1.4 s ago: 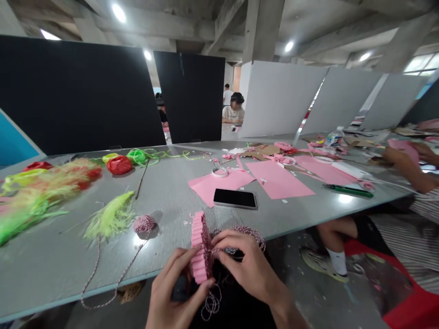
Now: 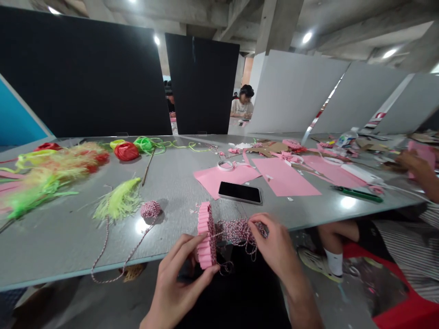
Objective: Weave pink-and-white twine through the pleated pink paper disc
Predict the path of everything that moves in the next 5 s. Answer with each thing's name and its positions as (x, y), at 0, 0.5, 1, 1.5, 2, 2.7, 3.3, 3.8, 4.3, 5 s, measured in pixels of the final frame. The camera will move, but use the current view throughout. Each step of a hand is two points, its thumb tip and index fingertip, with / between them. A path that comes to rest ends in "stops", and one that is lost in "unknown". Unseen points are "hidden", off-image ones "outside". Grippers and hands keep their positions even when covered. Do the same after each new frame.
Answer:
right hand: (247, 221)/(245, 224) (250, 223)/(247, 225) (251, 220)/(248, 222) (246, 222)/(242, 223) (248, 222)/(246, 221) (234, 233)/(230, 224) (226, 234)/(220, 235) (227, 233)/(220, 234) (228, 232)/(222, 232) (244, 218)/(241, 217)

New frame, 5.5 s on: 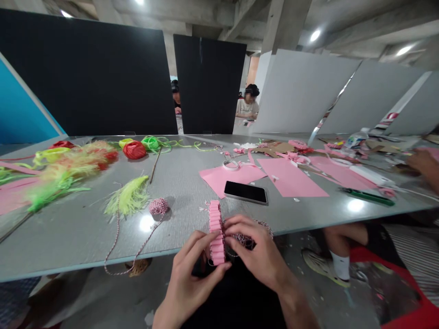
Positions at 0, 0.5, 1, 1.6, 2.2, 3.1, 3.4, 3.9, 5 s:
right hand: (233, 230)/(229, 233) (233, 233)/(226, 236) (233, 234)/(222, 231) (241, 229)/(231, 229) (248, 225)/(238, 226) (242, 226)/(236, 229) (237, 229)/(232, 225) (245, 227)/(242, 220) (253, 223)/(250, 226)

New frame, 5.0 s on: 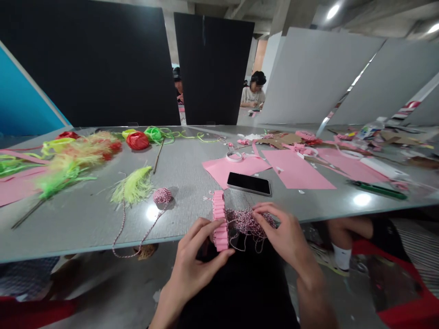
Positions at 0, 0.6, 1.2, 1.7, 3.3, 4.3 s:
pleated pink paper disc: (220, 221) (206, 212) (198, 201) (201, 200) hidden (201, 237)
tangled pink-and-white twine bundle: (252, 225) (251, 224) (242, 255) (237, 268) (241, 276) (240, 269)
left hand: (229, 247)/(227, 220) (198, 227)/(192, 212) (192, 229)/(174, 213) (196, 229)/(179, 214) unknown
right hand: (256, 212)/(253, 216) (255, 205)/(254, 205) (238, 220)/(238, 226) (244, 234)/(245, 244) (227, 221)/(227, 225) (253, 230)/(245, 224)

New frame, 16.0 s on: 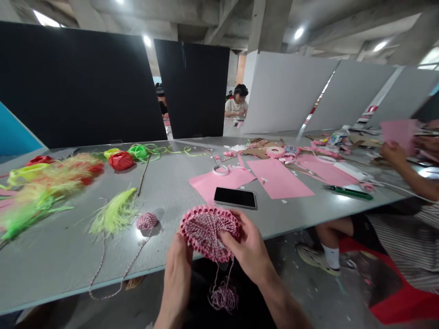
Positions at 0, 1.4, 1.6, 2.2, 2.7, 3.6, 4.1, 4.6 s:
pleated pink paper disc: (211, 233) (212, 251) (212, 252) (210, 252) (210, 253) (210, 253) (212, 255) (215, 261)
left hand: (187, 231)/(197, 224) (205, 245)/(202, 237) (212, 248)/(203, 235) (214, 248)/(201, 235) (207, 247)/(199, 232) (206, 252)/(194, 230) (203, 250)/(200, 229) (209, 254)/(203, 242)
right hand: (219, 229)/(222, 213) (215, 251)/(215, 226) (215, 251)/(216, 226) (215, 243)/(215, 230) (216, 240)/(216, 229) (215, 241)/(214, 234) (217, 243)/(215, 236) (219, 250)/(215, 238)

